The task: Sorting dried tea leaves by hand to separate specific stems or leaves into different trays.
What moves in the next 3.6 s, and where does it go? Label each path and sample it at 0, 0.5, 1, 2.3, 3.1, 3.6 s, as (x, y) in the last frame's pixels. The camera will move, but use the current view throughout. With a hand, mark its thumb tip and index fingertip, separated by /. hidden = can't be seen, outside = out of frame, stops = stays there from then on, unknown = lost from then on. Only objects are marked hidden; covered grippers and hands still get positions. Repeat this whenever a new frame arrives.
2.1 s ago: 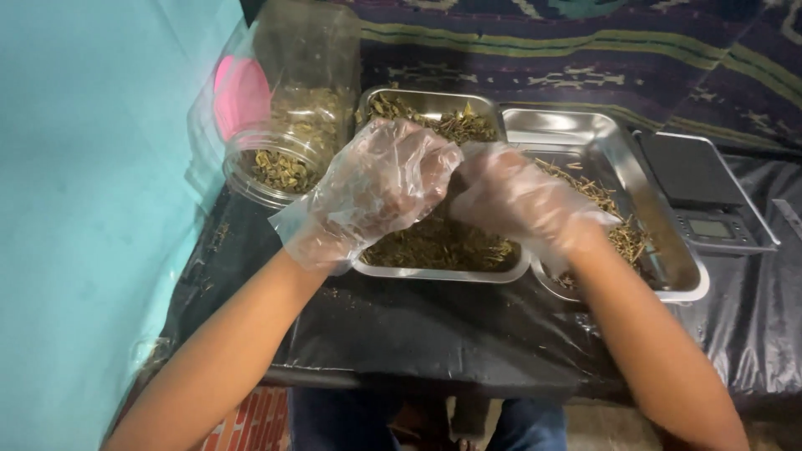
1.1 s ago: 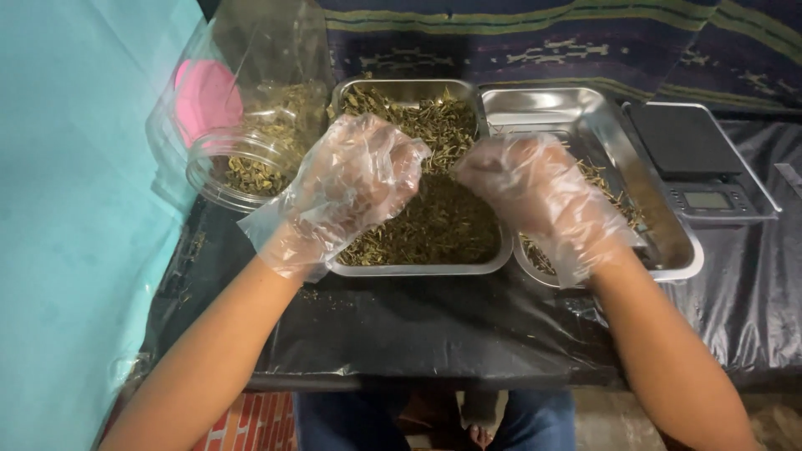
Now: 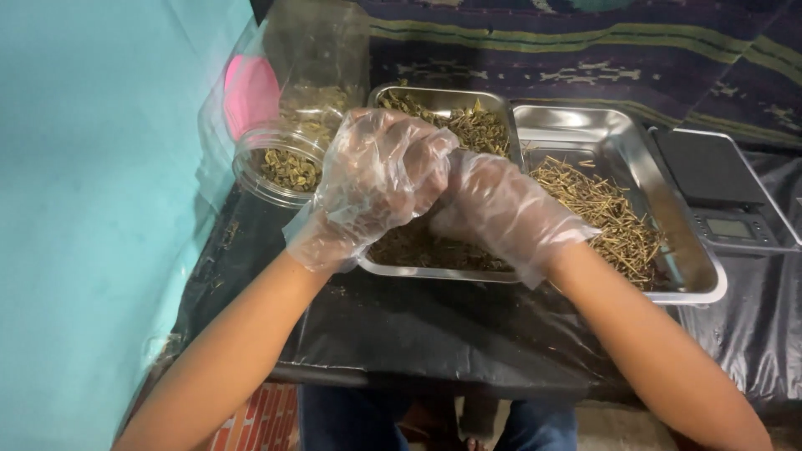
left hand: (432, 152)/(432, 154) (422, 128)/(429, 154) (435, 140)/(428, 167) (430, 146)/(428, 147) (458, 192)/(433, 180) (452, 164)/(461, 153)
right hand: (436, 204)/(434, 176) (490, 163)/(485, 154) (453, 193)/(457, 186) (429, 214)/(439, 194) (488, 168)/(485, 174) (528, 177)/(510, 182)

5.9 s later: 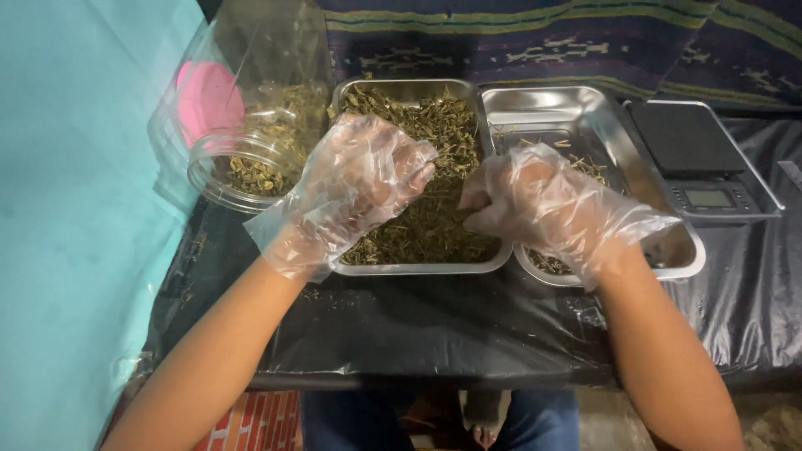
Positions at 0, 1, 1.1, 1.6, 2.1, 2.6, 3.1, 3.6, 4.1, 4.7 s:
left hand: (418, 161)/(414, 154) (392, 151)/(392, 158) (406, 171)/(405, 167) (391, 141)/(398, 142) (442, 166)/(424, 140) (429, 162)/(404, 138) (408, 144)/(428, 136) (423, 145)/(404, 130) (425, 147)/(407, 146) (439, 173)/(417, 175)
right hand: (469, 220)/(468, 216) (453, 182)/(447, 177) (455, 172)/(451, 182) (537, 132)/(545, 140) (503, 182)/(459, 157) (462, 181)/(431, 168) (462, 176)/(430, 154) (470, 159)/(460, 153) (450, 189)/(442, 171) (460, 179)/(453, 174)

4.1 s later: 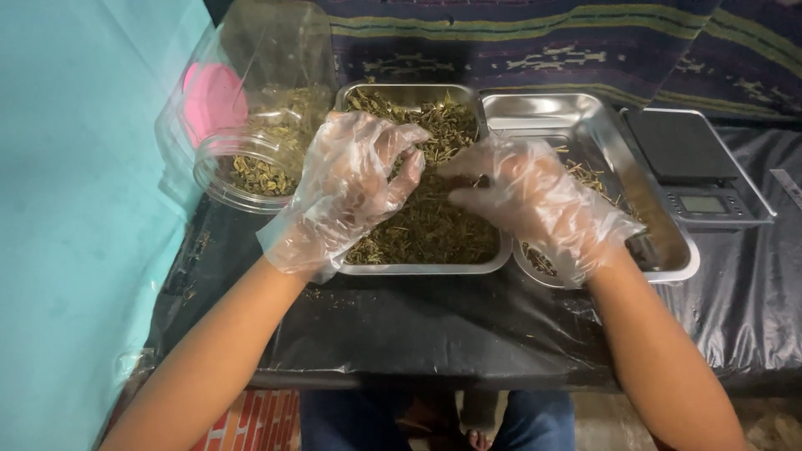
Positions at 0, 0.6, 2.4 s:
left hand: (429, 150)/(411, 149) (441, 176)/(420, 177) (417, 140)/(392, 147)
right hand: (452, 192)/(445, 174) (462, 182)/(455, 177) (426, 198)/(427, 185)

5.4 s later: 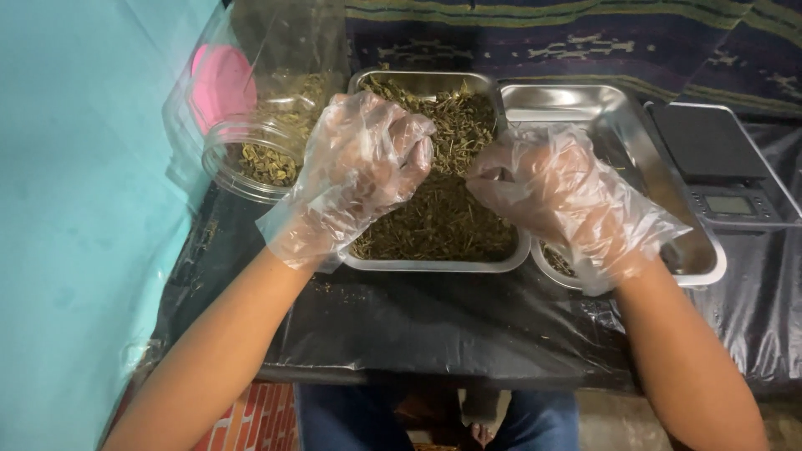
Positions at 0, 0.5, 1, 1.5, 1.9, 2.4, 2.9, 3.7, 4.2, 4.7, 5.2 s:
dried tea sprig: hidden hidden hidden hidden hidden hidden hidden (440, 171) (448, 176) (381, 183) hidden
left hand: (388, 123)/(394, 145) (363, 113)/(364, 129) (450, 186)/(456, 161) (454, 180)/(453, 176) (394, 169)/(394, 172) (270, 184)/(271, 147) (418, 163)/(412, 154) (419, 160)/(413, 160) (427, 187)/(399, 196) (379, 195)/(351, 209) (278, 177)/(257, 198)
right hand: (477, 181)/(480, 178) (646, 169)/(585, 120) (499, 190)/(484, 188) (478, 179)/(482, 181) (483, 146)/(496, 154) (498, 160)/(498, 171) (511, 168)/(494, 168) (448, 181)/(447, 174) (460, 177)/(463, 175) (559, 134)/(555, 147) (519, 163)/(524, 186)

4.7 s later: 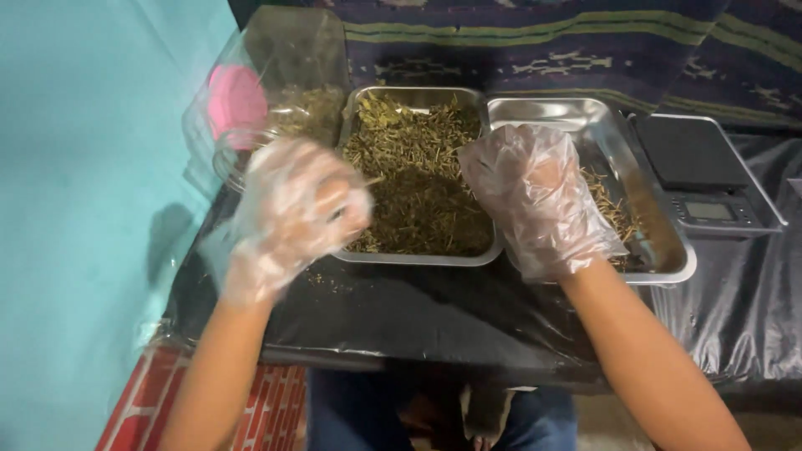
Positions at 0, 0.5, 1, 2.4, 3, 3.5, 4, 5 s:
left hand: (370, 193)/(344, 206) (285, 178)/(265, 198) (431, 159)/(410, 182) (401, 153)/(377, 160) (413, 167)/(422, 163) (419, 168)/(405, 173) (411, 155)/(415, 150) (419, 166)/(418, 162)
right hand: (536, 138)/(533, 150) (503, 166)/(507, 187) (494, 168)/(494, 177) (455, 181)/(458, 172) (461, 170)/(472, 172) (503, 163)/(498, 171) (455, 182)/(460, 179) (453, 190)/(444, 202)

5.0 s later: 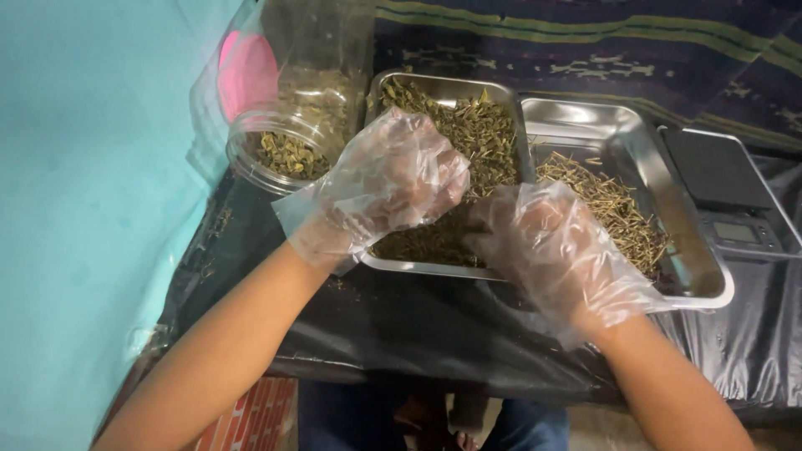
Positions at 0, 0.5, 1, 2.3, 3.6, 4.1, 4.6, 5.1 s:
left hand: (449, 169)/(449, 165) (455, 172)/(442, 184) (415, 113)/(432, 136) (452, 159)/(464, 118) (457, 167)/(476, 136) (456, 163)/(473, 132) (455, 165)/(473, 139) (448, 168)/(441, 157)
right hand: (495, 202)/(473, 211) (493, 206)/(479, 195) (531, 197)/(524, 171) (511, 172)/(508, 166) (534, 201)/(508, 189) (568, 211)/(556, 196) (497, 224)/(501, 222) (453, 202)/(463, 187)

